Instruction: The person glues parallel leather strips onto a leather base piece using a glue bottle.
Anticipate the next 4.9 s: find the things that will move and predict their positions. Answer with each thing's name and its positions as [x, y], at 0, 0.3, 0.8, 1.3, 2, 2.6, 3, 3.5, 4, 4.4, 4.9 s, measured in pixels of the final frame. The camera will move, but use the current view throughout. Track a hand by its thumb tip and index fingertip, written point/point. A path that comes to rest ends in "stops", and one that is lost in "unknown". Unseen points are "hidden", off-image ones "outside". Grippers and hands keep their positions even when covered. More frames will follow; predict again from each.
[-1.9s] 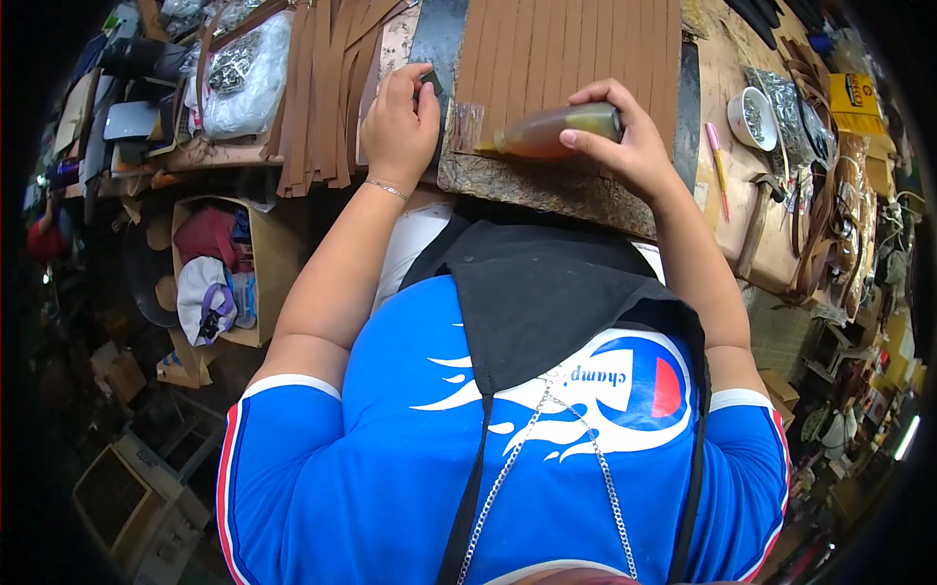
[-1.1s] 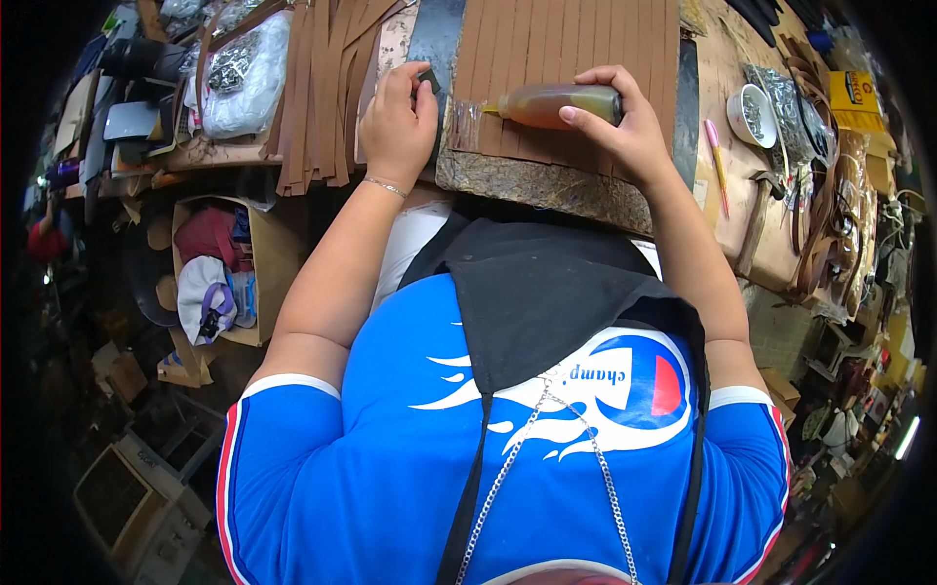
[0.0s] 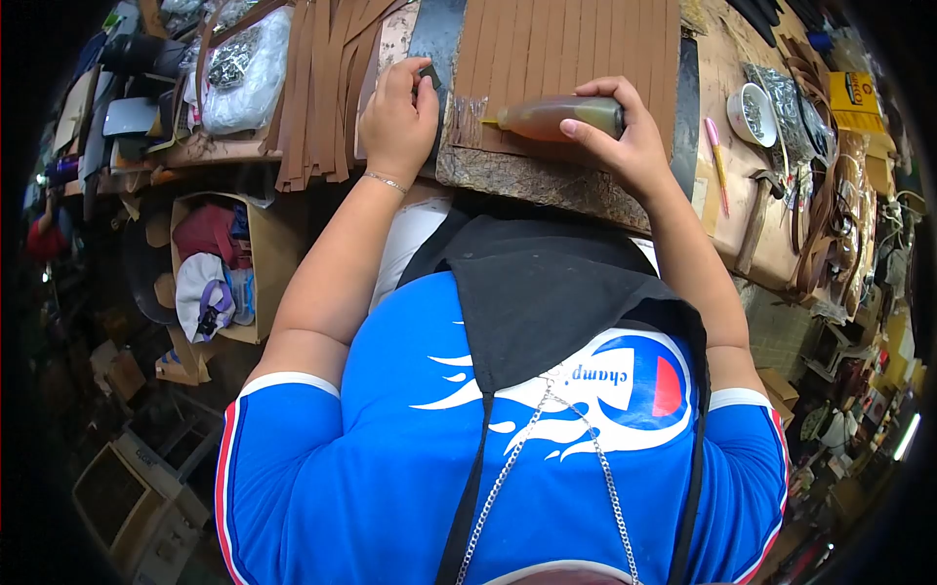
amber glue squeeze bottle with yellow nozzle: [558, 118] [555, 139] [570, 102] [568, 119] [577, 104] [580, 111] [573, 129] [580, 118] [588, 108] stops
left hand: [428, 82]/[424, 63] [422, 79]/[424, 61] [420, 56]/[424, 32] stops
right hand: [565, 128]/[580, 96] [565, 145]/[576, 111] [579, 105]/[593, 81] [577, 123]/[590, 93] [585, 112]/[600, 86] [589, 119]/[603, 92] [583, 138]/[595, 107] unknown

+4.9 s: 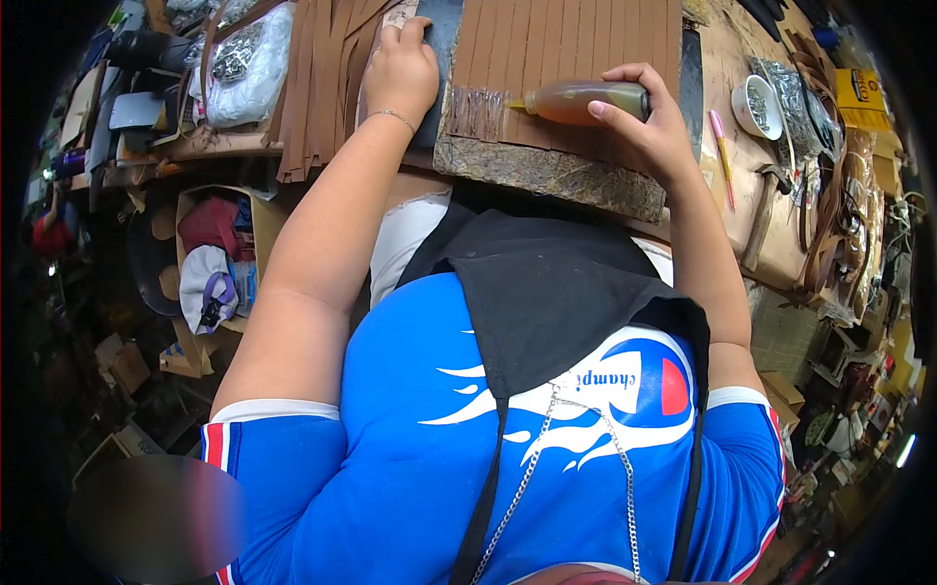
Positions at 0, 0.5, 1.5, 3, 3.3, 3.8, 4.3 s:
amber glue squeeze bottle with yellow nozzle: [584, 101] [595, 96] [589, 132] [592, 98] [587, 97] [591, 118] [575, 98]
right hand: [596, 108]/[609, 80] [604, 100]/[618, 77] [602, 134]/[611, 104] [600, 105]/[615, 79] [595, 105]/[610, 77] [601, 117]/[611, 86] [584, 100]/[596, 75]

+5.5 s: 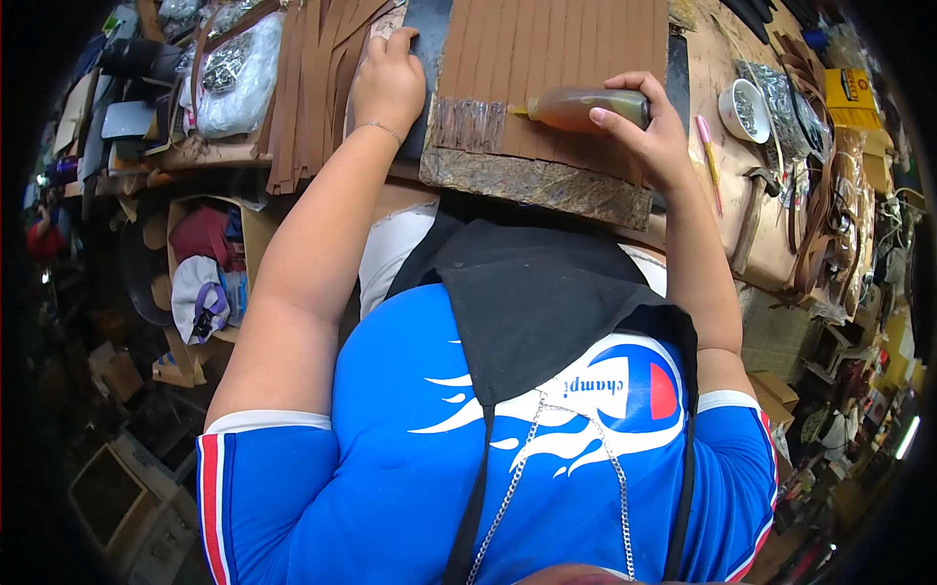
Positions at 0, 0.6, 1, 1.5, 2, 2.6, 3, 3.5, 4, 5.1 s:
amber glue squeeze bottle with yellow nozzle: [587, 110] [593, 116] [596, 109] [597, 117] [595, 129] [586, 129] [587, 140] [598, 127] [603, 113] [611, 117]
right hand: [598, 113]/[611, 88] [601, 122]/[613, 96] [604, 116]/[617, 92] [609, 123]/[621, 99] [604, 137]/[617, 109] [595, 137]/[607, 110] [596, 148]/[607, 118] [610, 130]/[623, 105] [612, 116]/[626, 96] [619, 126]/[632, 105]

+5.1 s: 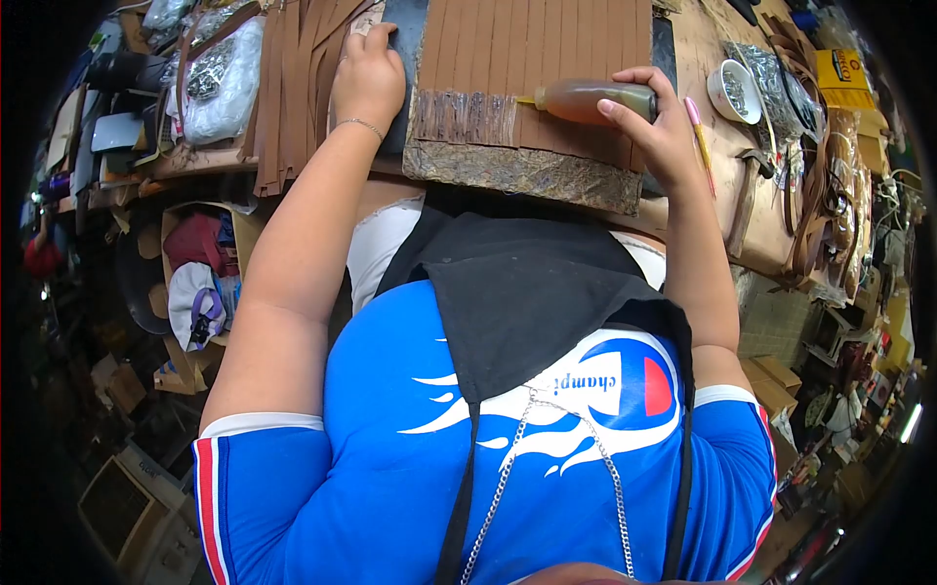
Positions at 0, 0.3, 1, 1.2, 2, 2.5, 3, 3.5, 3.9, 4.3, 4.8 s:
amber glue squeeze bottle with yellow nozzle: [594, 101] [592, 123] [594, 125] [588, 133] [604, 103] [607, 106] [608, 108] [612, 109] [611, 134] [610, 133] [602, 136]
right hand: [602, 109]/[616, 88] [602, 129]/[611, 102] [605, 131]/[616, 107] [601, 137]/[610, 111] [614, 107]/[626, 84] [618, 112]/[630, 89] [619, 115]/[633, 90] [623, 117]/[634, 92] [622, 138]/[632, 108] [621, 141]/[630, 111] [614, 138]/[625, 109]

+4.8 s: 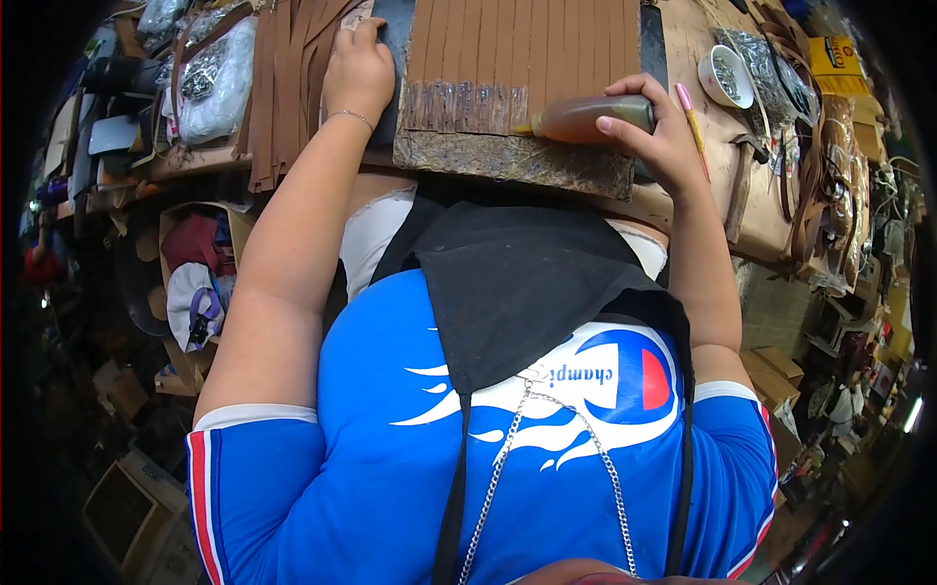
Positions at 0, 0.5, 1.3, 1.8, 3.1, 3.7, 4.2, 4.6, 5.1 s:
amber glue squeeze bottle with yellow nozzle: [591, 120] [615, 88] [612, 97] [614, 98] [615, 119] [608, 131] [610, 120] [615, 122] [624, 100]
right hand: [603, 122]/[614, 93] [628, 89]/[639, 68] [622, 103]/[632, 80] [625, 106]/[633, 85] [628, 126]/[639, 98] [621, 129]/[630, 101] [624, 121]/[633, 94] [629, 119]/[638, 93] [637, 102]/[646, 80]

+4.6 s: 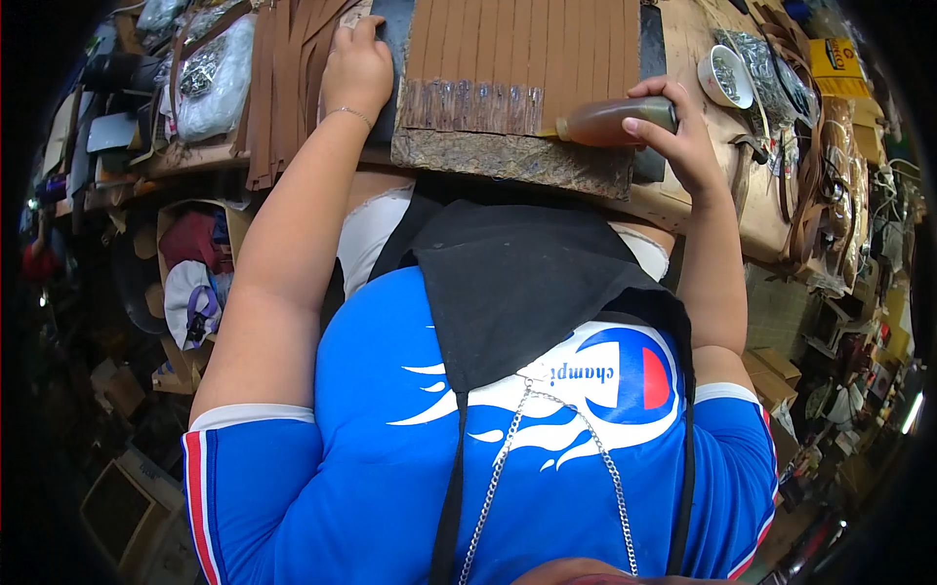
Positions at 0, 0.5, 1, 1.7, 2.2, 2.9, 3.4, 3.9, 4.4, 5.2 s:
amber glue squeeze bottle with yellow nozzle: [613, 121] [624, 100] [626, 108] [630, 113] [631, 109] [626, 122] [622, 104] [639, 103] [642, 116] [646, 128]
right hand: [628, 118]/[637, 93] [636, 101]/[646, 80] [639, 111]/[649, 88] [645, 117]/[652, 93] [644, 116]/[652, 94] [638, 131]/[647, 103] [635, 112]/[645, 88] [654, 106]/[662, 81] [653, 121]/[660, 96] [659, 127]/[665, 101]

